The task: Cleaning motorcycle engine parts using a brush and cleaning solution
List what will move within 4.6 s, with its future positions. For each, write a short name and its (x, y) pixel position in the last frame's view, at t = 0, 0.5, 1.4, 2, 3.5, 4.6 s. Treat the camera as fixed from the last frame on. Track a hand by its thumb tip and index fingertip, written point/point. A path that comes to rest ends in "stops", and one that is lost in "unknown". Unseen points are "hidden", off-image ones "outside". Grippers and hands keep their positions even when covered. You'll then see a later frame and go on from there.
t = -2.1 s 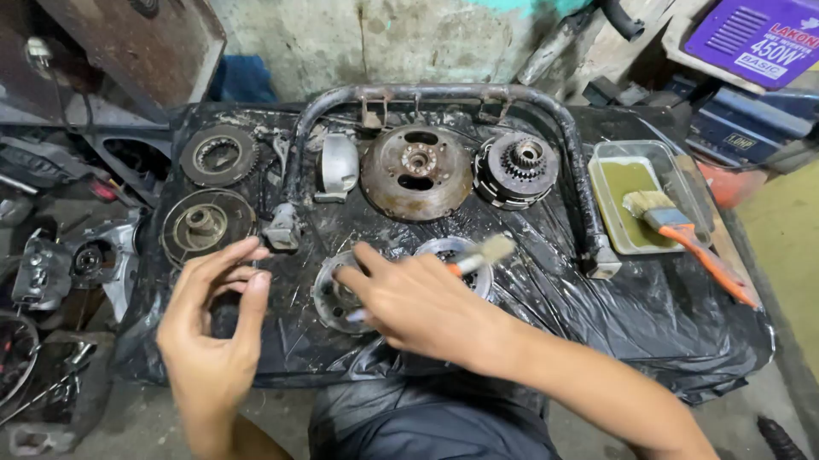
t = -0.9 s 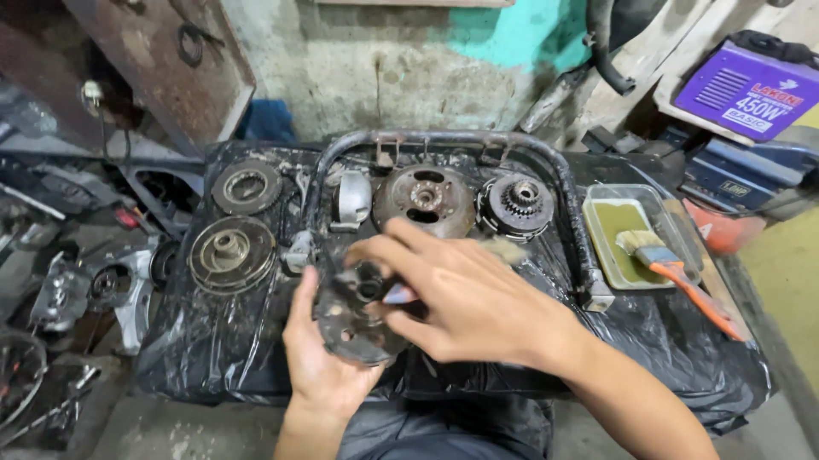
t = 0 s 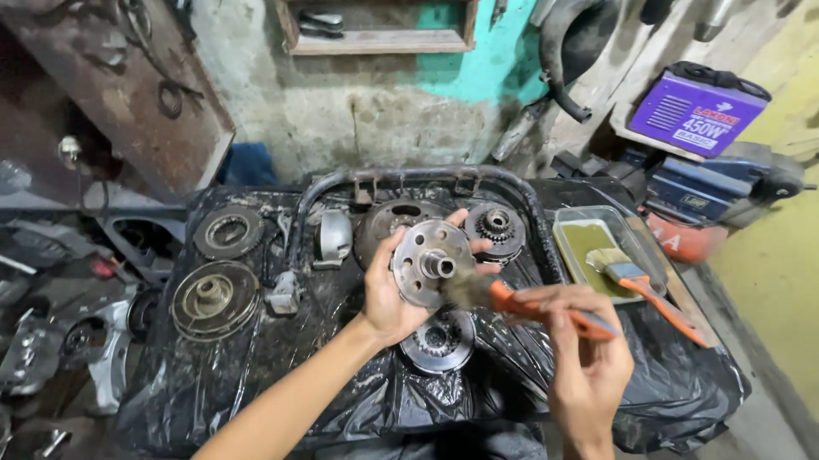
orange-handled paintbrush: (518, 303) (499, 322) (524, 325) (549, 333) (469, 302) (470, 328)
left hand: (403, 231)/(467, 214) (408, 237)/(477, 239) (389, 228)/(454, 232) (414, 239)/(444, 247) (402, 243)/(451, 228) (386, 234)/(447, 223)
right hand: (556, 306)/(546, 312) (534, 328)/(512, 331) (570, 353)/(557, 349) (605, 355)/(595, 342) (500, 355)/(475, 338) (495, 363)/(482, 357)

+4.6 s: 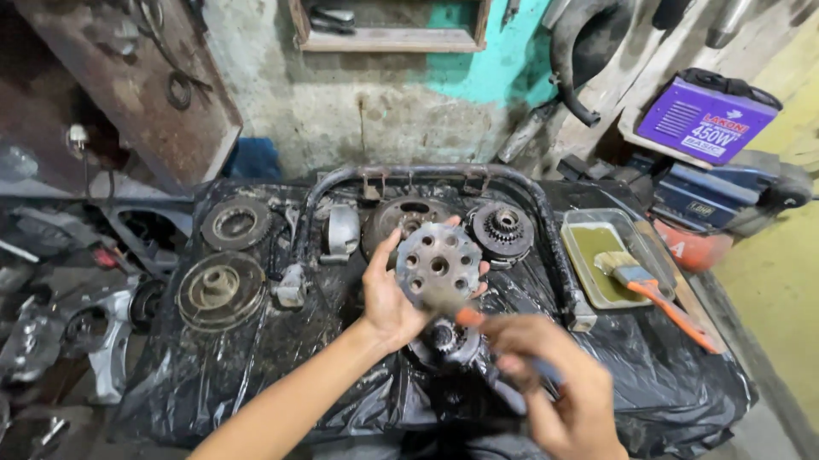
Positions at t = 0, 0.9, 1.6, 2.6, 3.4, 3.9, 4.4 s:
round metal plate with holes: (438, 266) (448, 274) stops
orange-handled paintbrush: (484, 326) (491, 341) (499, 332) (543, 291) (520, 291) (487, 312) (487, 311)
left hand: (398, 230)/(458, 221) (415, 238)/(472, 232) (414, 238)/(469, 227) (419, 242)/(471, 232) (418, 245)/(467, 245) (411, 244)/(451, 257) (412, 244)/(450, 259)
right hand: (509, 362)/(494, 356) (528, 352)/(512, 338) (529, 336)/(511, 334) (568, 330)/(554, 311) (540, 333)/(529, 315) (521, 346)/(499, 333) (523, 344)/(502, 332)

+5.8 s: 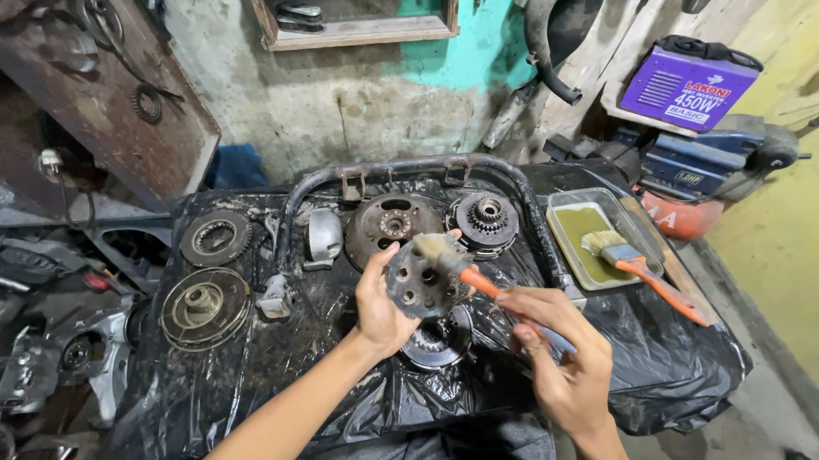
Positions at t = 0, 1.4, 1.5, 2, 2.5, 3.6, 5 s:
orange-handled paintbrush: (490, 289) (482, 315) (500, 287) (502, 289) (490, 295) (498, 290) (497, 291)
right hand: (522, 325)/(504, 307) (521, 337)/(498, 329) (533, 319)/(516, 307) (536, 321)/(519, 309) (523, 326)/(507, 313) (536, 322)/(514, 308) (540, 322)/(517, 311)

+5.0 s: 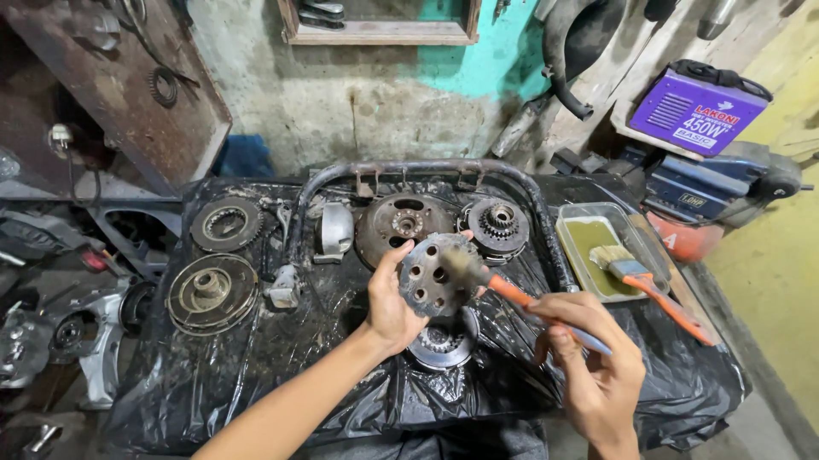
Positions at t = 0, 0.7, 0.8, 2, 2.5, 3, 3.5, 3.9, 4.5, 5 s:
orange-handled paintbrush: (516, 295) (509, 315) (511, 299) (506, 328) (502, 325) (522, 292) (502, 294) (484, 305) (477, 309) (505, 284)
left hand: (406, 245)/(454, 251) (408, 246)/(473, 245) (405, 245)/(449, 277) (410, 244)/(467, 235) (400, 238)/(460, 230) (396, 236)/(452, 228) (400, 236)/(458, 226) (396, 237)/(457, 229) (394, 240)/(449, 279) (400, 242)/(440, 242)
right hand: (559, 328)/(534, 316) (549, 330)/(525, 324) (557, 331)/(533, 314) (545, 343)/(517, 336) (541, 349)/(517, 339) (561, 323)/(538, 314) (535, 327)/(513, 315) (519, 339)/(499, 326) (516, 338)/(494, 326) (540, 318)/(524, 303)

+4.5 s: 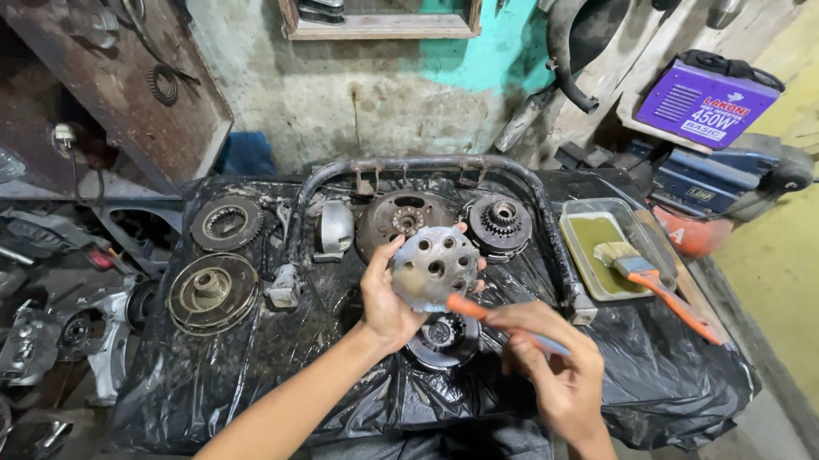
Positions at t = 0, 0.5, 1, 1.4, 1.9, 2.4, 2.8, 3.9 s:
orange-handled paintbrush: (476, 310) (505, 284) (499, 287) (498, 297) (522, 283) (515, 284) (489, 297) (497, 284)
left hand: (393, 240)/(448, 279) (399, 241)/(440, 241) (400, 239)/(457, 231) (409, 245)/(458, 244) (405, 242)/(449, 242) (406, 244)/(445, 249) (406, 242)/(462, 232) (400, 240)/(445, 236)
right hand: (515, 340)/(494, 328) (540, 319)/(525, 304) (533, 322)/(516, 305) (541, 327)/(518, 314) (561, 314)/(543, 296) (550, 321)/(536, 304) (533, 326)/(512, 312) (526, 325)/(531, 294)

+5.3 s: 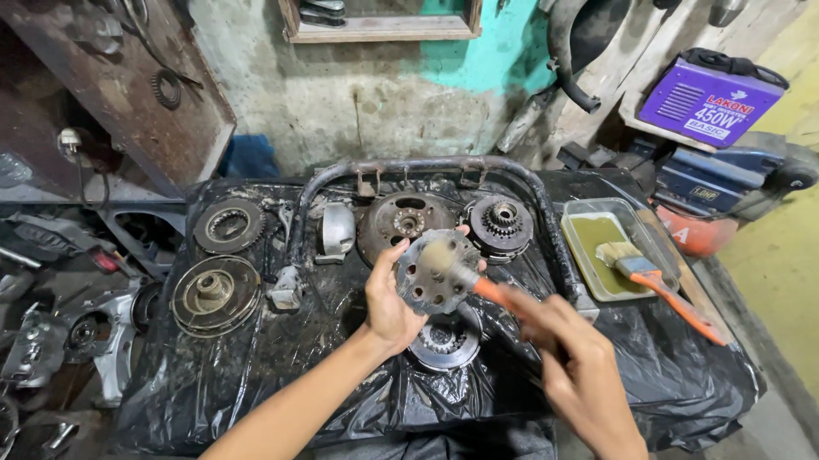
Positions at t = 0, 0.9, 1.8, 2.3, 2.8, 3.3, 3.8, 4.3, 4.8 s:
left hand: (401, 241)/(449, 237) (403, 240)/(456, 233) (398, 240)/(444, 241) (402, 240)/(462, 230) (399, 242)/(432, 242) (401, 245)/(423, 246) (397, 240)/(432, 241) (398, 240)/(434, 248) (395, 237)/(452, 223)
right hand: (553, 358)/(503, 291) (526, 334)/(504, 294) (517, 323)/(485, 311) (521, 334)/(483, 319) (514, 336)/(517, 347) (500, 344)/(497, 349) (530, 328)/(490, 310) (529, 331)/(487, 326) (532, 334)/(518, 298)

